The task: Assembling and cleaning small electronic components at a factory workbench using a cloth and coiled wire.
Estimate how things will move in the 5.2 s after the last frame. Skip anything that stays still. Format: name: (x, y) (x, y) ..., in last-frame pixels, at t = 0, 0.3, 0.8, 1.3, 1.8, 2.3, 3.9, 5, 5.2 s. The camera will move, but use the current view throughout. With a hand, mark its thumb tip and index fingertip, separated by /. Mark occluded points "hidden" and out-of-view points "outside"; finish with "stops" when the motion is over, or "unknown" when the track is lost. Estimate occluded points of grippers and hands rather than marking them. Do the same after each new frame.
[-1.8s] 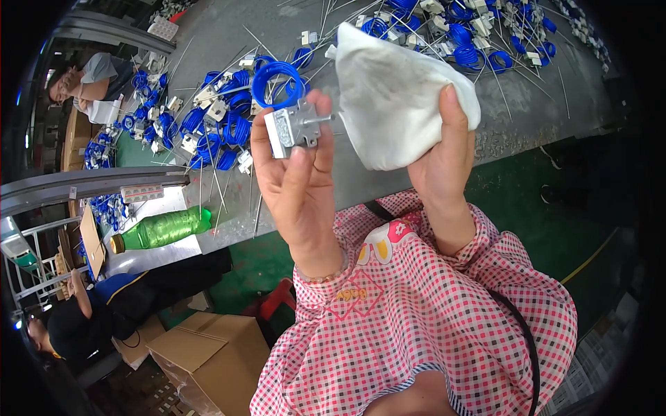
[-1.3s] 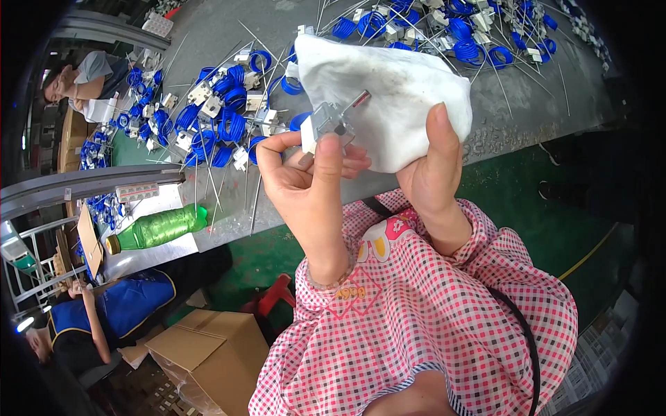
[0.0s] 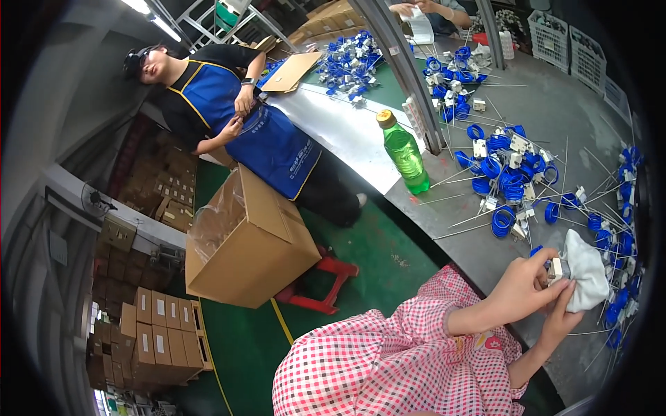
white cleaning cloth: (586, 270) (587, 276) (582, 279) (582, 286) (586, 285) (579, 277) (578, 281) (586, 306) (603, 334)
thermostat with blue coiled wire: (552, 267) (553, 274) (550, 268) (554, 275) (547, 267) (547, 268) hidden (535, 201) (506, 101)
left hand: (561, 283)/(556, 256) (563, 292)/(558, 264) (553, 283)/(548, 264) (556, 286)/(551, 271) (550, 276)/(545, 265) (548, 283)/(545, 264) unknown
right hand: (570, 285)/(573, 275) (573, 292)/(576, 283) (566, 284)/(576, 278) (569, 290)/(581, 281) (579, 294)/(593, 285) (564, 281)/(578, 267) (562, 284)/(579, 271) (609, 322)/(615, 310) unknown

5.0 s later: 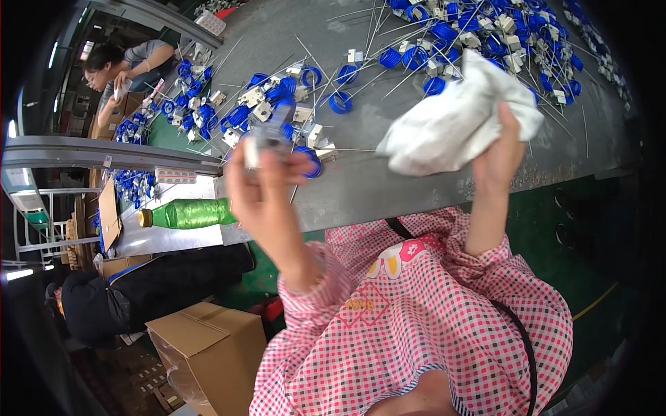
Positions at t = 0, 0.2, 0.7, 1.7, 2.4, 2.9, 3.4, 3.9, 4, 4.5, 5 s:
white cleaning cloth: (458, 123) (509, 116) (515, 120) hidden (412, 84) (390, 125) (416, 116) (377, 133) (379, 136) (503, 94) (384, 135)
thermostat with blue coiled wire: (270, 142) (158, 120) (197, 44) hidden hidden hidden hidden hidden hidden hidden hidden
thermostat with blue coiled wire: hidden hidden hidden (310, 22) (349, 137) (318, 149) (309, 145) (308, 160) (307, 158) (316, 140) (369, 183)
left hand: (263, 153)/(258, 138) (134, 140)/(165, 123) (207, 34)/(202, 39) (308, 20)/(310, 3) (366, 154)/(334, 97) (341, 152)/(299, 116) (304, 156)/(300, 114) (316, 144)/(314, 122) (314, 140)/(311, 118) (325, 143)/(302, 112) (364, 166)/(348, 144)
right hand: (502, 104)/(496, 86) (552, 118)/(540, 95) (559, 126)/(547, 105) unknown

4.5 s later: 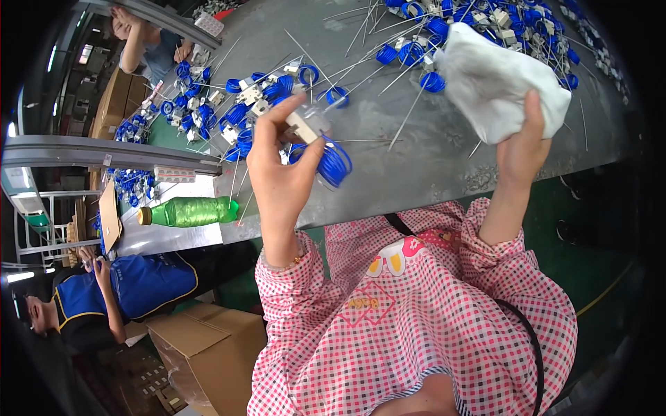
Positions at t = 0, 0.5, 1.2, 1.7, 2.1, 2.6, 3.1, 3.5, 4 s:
white cleaning cloth: (499, 85) (381, 126) (413, 140) (391, 122) (423, 99) (434, 114) (425, 112) (424, 114) (427, 118)
thermostat with blue coiled wire: (314, 133) (368, 176) (370, 172) (360, 158) (376, 157) (394, 172) (394, 183) (394, 186) (398, 198)
left hand: (324, 136)/(300, 105) (363, 159)/(347, 137) (353, 152)/(340, 128) (368, 157)/(340, 125) (381, 164)/(358, 125) (397, 179)/(358, 131) (405, 197)/(371, 139) (403, 204)/(370, 142) (404, 217)/(377, 149)
right hand: (524, 93)/(521, 72) (378, 168)/(380, 137) (419, 159)/(420, 123) (390, 159)/(391, 125) (434, 100)/(431, 85) (417, 142)/(421, 111) (455, 113)/(429, 75) (443, 121)/(414, 82) (439, 122)/(414, 90)

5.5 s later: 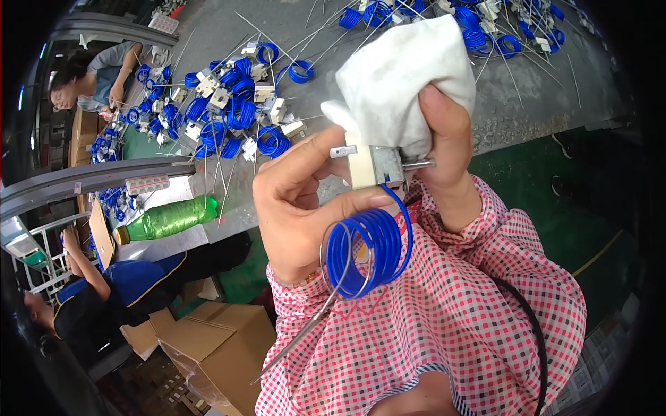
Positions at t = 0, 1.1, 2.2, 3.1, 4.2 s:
white cleaning cloth: (401, 81) (403, 82) (374, 80) (419, 73) (367, 114)
thermostat with blue coiled wire: (375, 175) (373, 177) (324, 141) (181, 100) (199, 96)
left hand: (384, 197)/(349, 119) (377, 204)/(343, 122) (328, 167)/(340, 158) (182, 99)/(165, 93) (344, 131)/(342, 111)
right hand: (417, 88)/(382, 48) (433, 88)/(399, 45) (381, 126)/(367, 68) (486, 47)/(452, 28) (409, 134)/(383, 76)

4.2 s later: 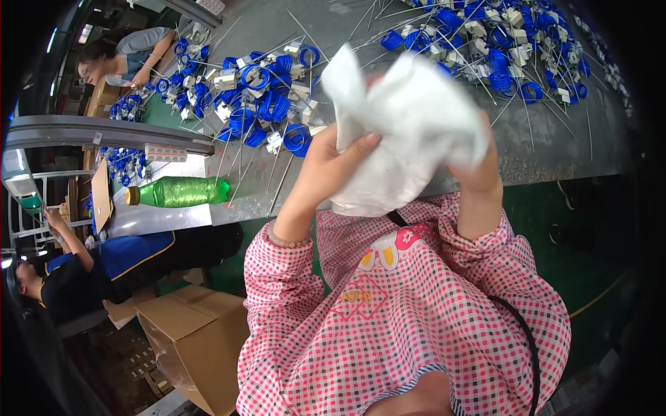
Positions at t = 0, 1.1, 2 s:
white cleaning cloth: (401, 130) (401, 181) (352, 152)
left hand: (375, 141)/(376, 123) (329, 148)/(341, 118) (317, 135)/(288, 111)
right hand: (435, 153)/(424, 100) (434, 148)/(428, 125) (379, 123)/(345, 120)

